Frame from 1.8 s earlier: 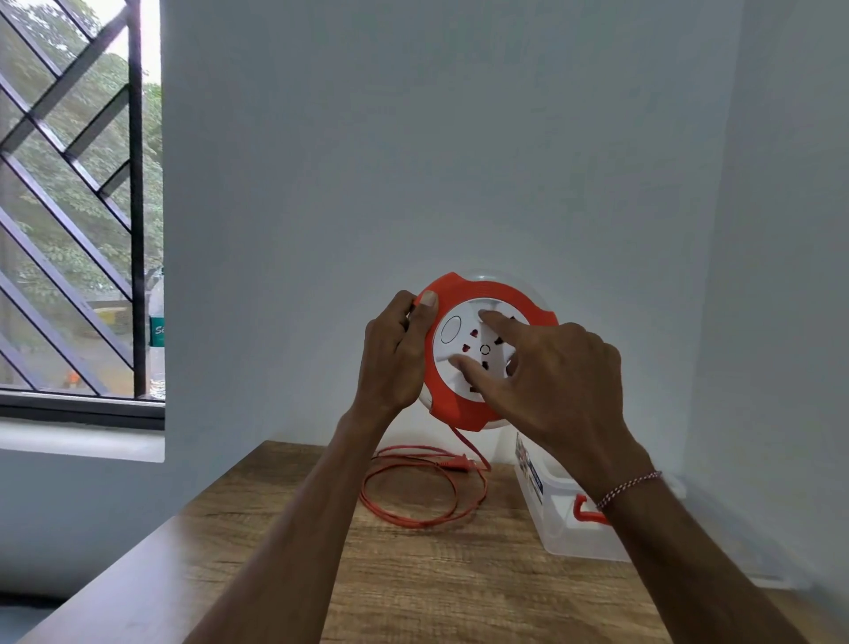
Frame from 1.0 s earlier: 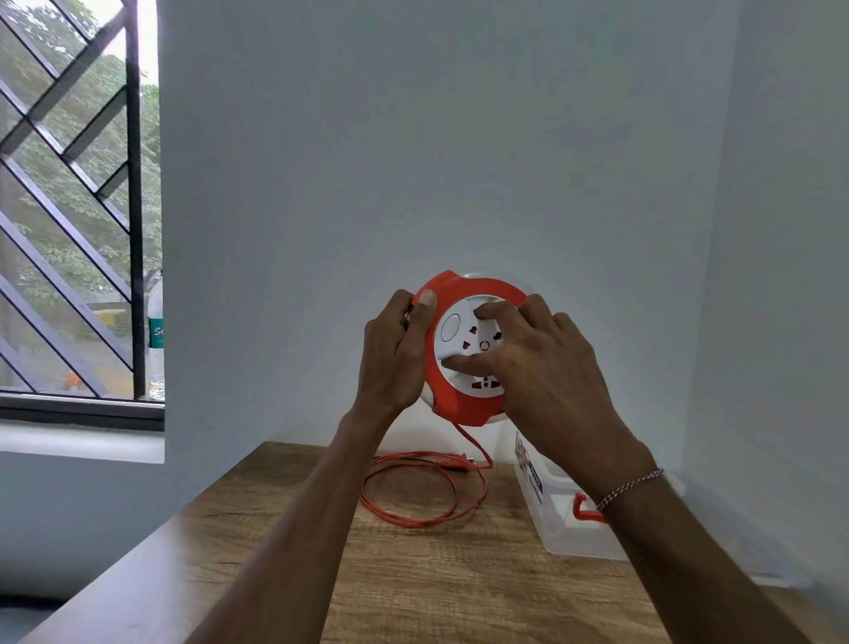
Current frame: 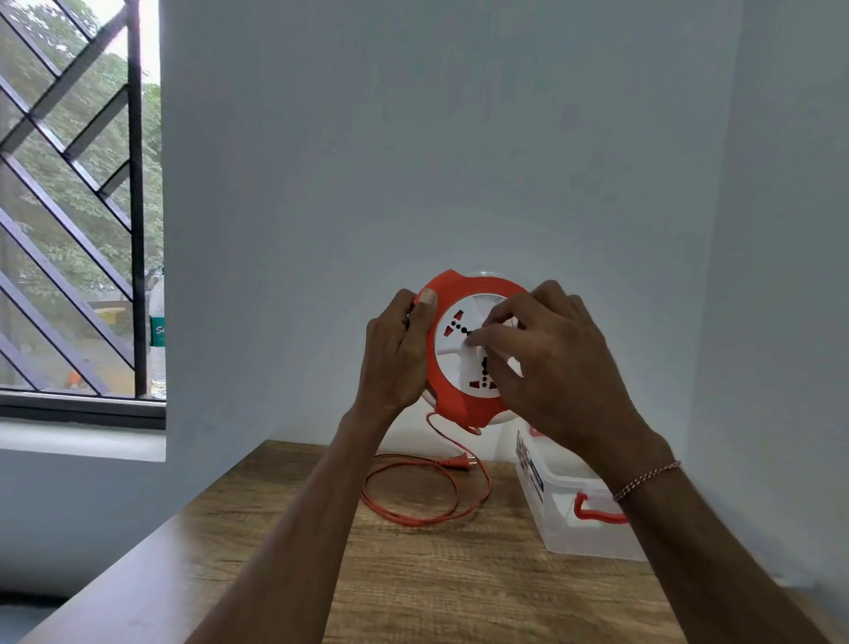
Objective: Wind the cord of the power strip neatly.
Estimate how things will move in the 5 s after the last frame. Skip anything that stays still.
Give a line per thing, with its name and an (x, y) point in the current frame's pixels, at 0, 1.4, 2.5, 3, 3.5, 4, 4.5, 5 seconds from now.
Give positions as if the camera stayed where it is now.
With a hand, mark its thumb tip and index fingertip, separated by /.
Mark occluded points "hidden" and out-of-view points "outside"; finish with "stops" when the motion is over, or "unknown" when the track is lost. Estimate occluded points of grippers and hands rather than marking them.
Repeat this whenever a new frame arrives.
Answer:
right hand: (483, 363)/(485, 334) (460, 352)/(497, 314) (461, 363)/(485, 304) (478, 357)/(489, 323) (483, 403)/(453, 347) (463, 365)/(484, 304) (474, 352)/(494, 319) (482, 410)/(463, 356)

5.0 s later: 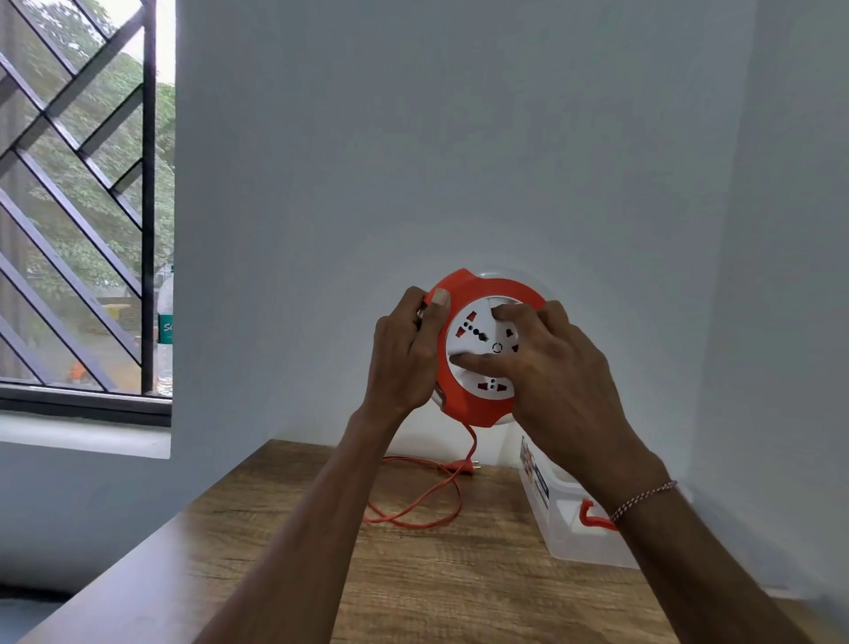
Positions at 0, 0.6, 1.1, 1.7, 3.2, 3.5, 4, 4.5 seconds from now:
right hand: (491, 414)/(473, 360) (488, 419)/(476, 360) (464, 359)/(502, 312) (492, 412)/(467, 358) (492, 416)/(471, 353) (482, 380)/(481, 316) (468, 361)/(500, 315) (491, 419)/(471, 371)

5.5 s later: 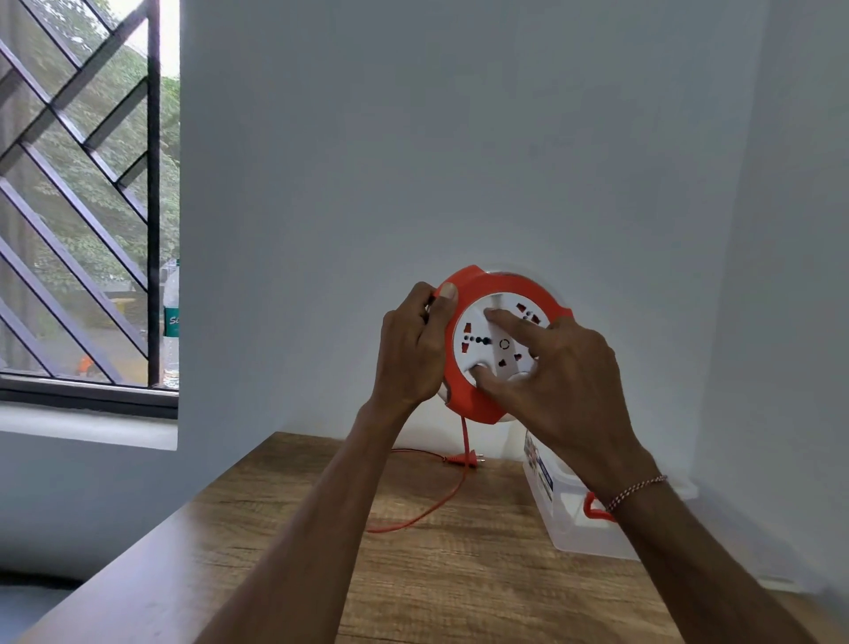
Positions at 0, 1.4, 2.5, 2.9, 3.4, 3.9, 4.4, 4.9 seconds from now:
right hand: (470, 363)/(499, 308) (487, 390)/(480, 331) (498, 406)/(474, 354) (499, 391)/(483, 340) (469, 355)/(510, 312) (501, 405)/(474, 356) (500, 404)/(482, 351) (475, 353)/(514, 315)

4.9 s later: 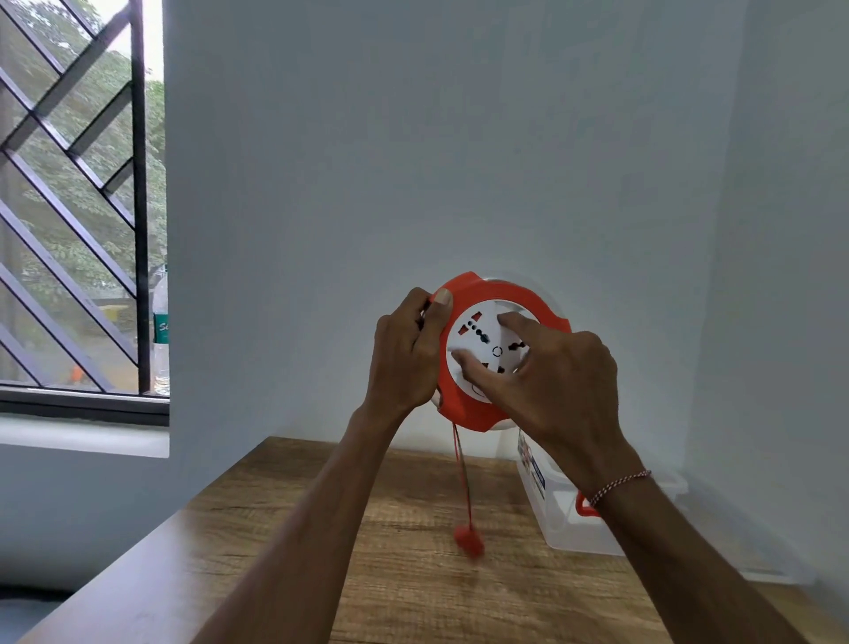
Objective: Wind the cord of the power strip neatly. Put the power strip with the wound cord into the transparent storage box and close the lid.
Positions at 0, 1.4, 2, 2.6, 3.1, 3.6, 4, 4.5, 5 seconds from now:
red and white power strip reel: (497, 352) (497, 351) (486, 344) (485, 351) (490, 354) (496, 354) (490, 355) (572, 377) (710, 388)
left hand: (438, 292)/(445, 306) (439, 291)/(444, 316) (426, 289)/(436, 309) (429, 292)/(436, 314) (437, 293)/(446, 313) (436, 296)/(446, 317) (429, 298)/(439, 325) (500, 316)/(511, 345) (609, 429)/(598, 428)
right hand: (461, 354)/(500, 315) (463, 351)/(498, 312) (479, 389)/(464, 340) (480, 408)/(458, 358) (474, 384)/(476, 327) (466, 368)/(491, 312) (544, 328)/(569, 323) (602, 356)/(593, 357) (758, 361)/(738, 371)

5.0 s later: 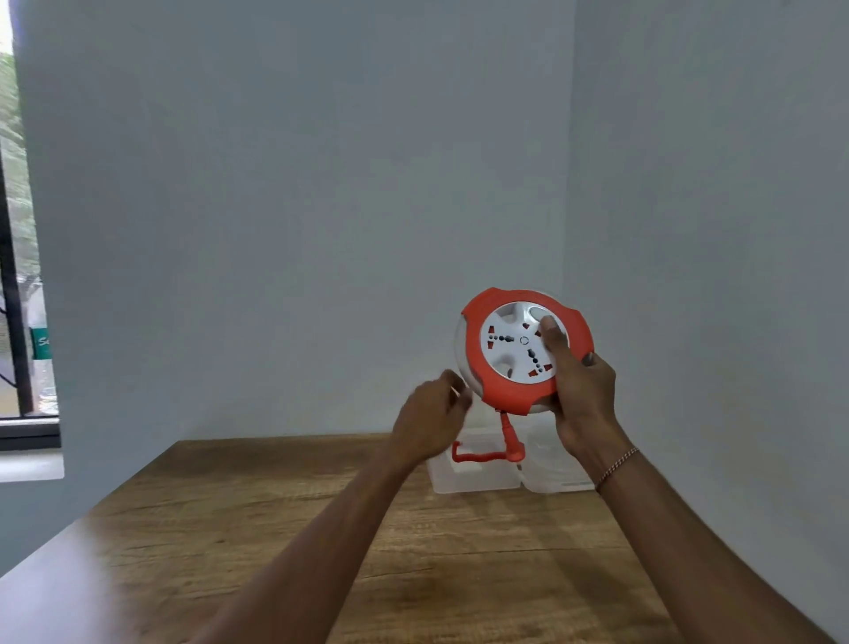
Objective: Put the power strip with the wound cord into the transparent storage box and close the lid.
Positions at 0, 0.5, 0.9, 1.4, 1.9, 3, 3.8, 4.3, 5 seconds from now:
red and white power strip reel: (524, 348) (548, 368) (505, 375) (461, 370) (401, 361) (372, 481) stops
transparent storage box with red latches: (475, 458) (461, 447) (425, 471) (385, 476) (396, 489) (391, 497) stops
transparent box lid: (557, 465) (557, 465) (557, 465) (557, 465) (557, 465) (557, 465) (557, 465) (555, 450) (465, 353)
left hand: (468, 389)/(463, 390) (491, 427)/(476, 437) (421, 441)/(398, 463) (310, 445)/(296, 427) (309, 431)/(322, 424) (315, 428)/(320, 413) (489, 403)/(480, 389) (515, 402)/(503, 389) (419, 319)/(391, 307)
right hand: (546, 324)/(547, 333) (577, 338)/(568, 354) (533, 344)/(526, 358) (488, 338)/(482, 353) (420, 321)/(422, 336) (372, 442)/(410, 464) (558, 464)/(533, 438) (569, 471)/(558, 463) (523, 326)/(533, 330)

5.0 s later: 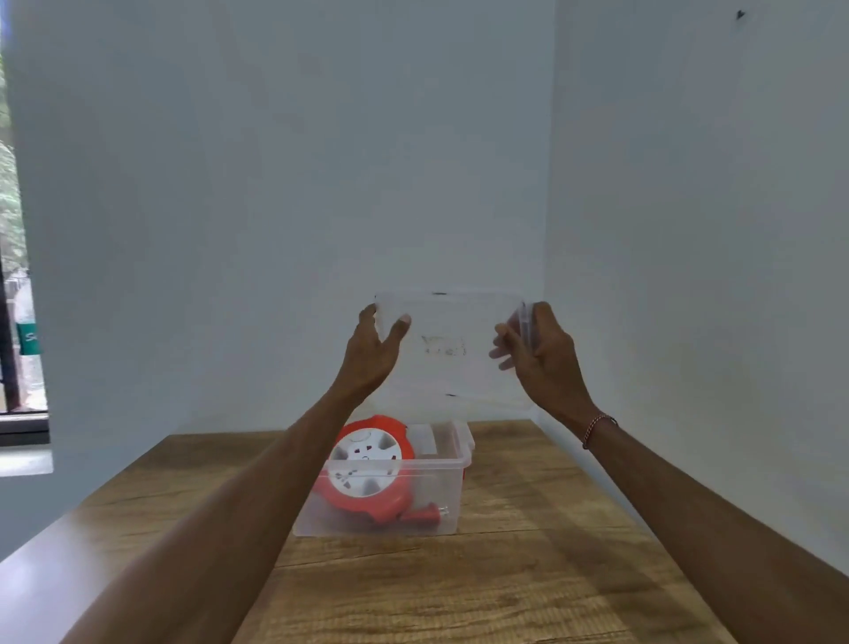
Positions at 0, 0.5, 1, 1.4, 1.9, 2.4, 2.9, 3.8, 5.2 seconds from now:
transparent storage box with red latches: (381, 481) (381, 481) (381, 481) (381, 481) (379, 475) (379, 478) (378, 477) (406, 461) (506, 412)
transparent box lid: (448, 345) (383, 394) (368, 433) (369, 439) (370, 429) (371, 432) (370, 432) (401, 419) (510, 377)
left hand: (406, 315)/(380, 304) (322, 367)/(327, 373) (304, 417)/(306, 425) (307, 427)/(310, 442) (310, 417)/(306, 436) (314, 436)/(314, 439) (305, 434)/(305, 437) (389, 475)/(391, 420) (495, 426)/(492, 391)
right hand: (503, 322)/(513, 325) (467, 366)/(457, 362) (453, 413)/(451, 415) (456, 419)/(453, 424) (436, 409)/(444, 430) (441, 426)/(441, 424) (452, 425)/(441, 432) (435, 490)/(432, 422) (528, 435)/(525, 385)

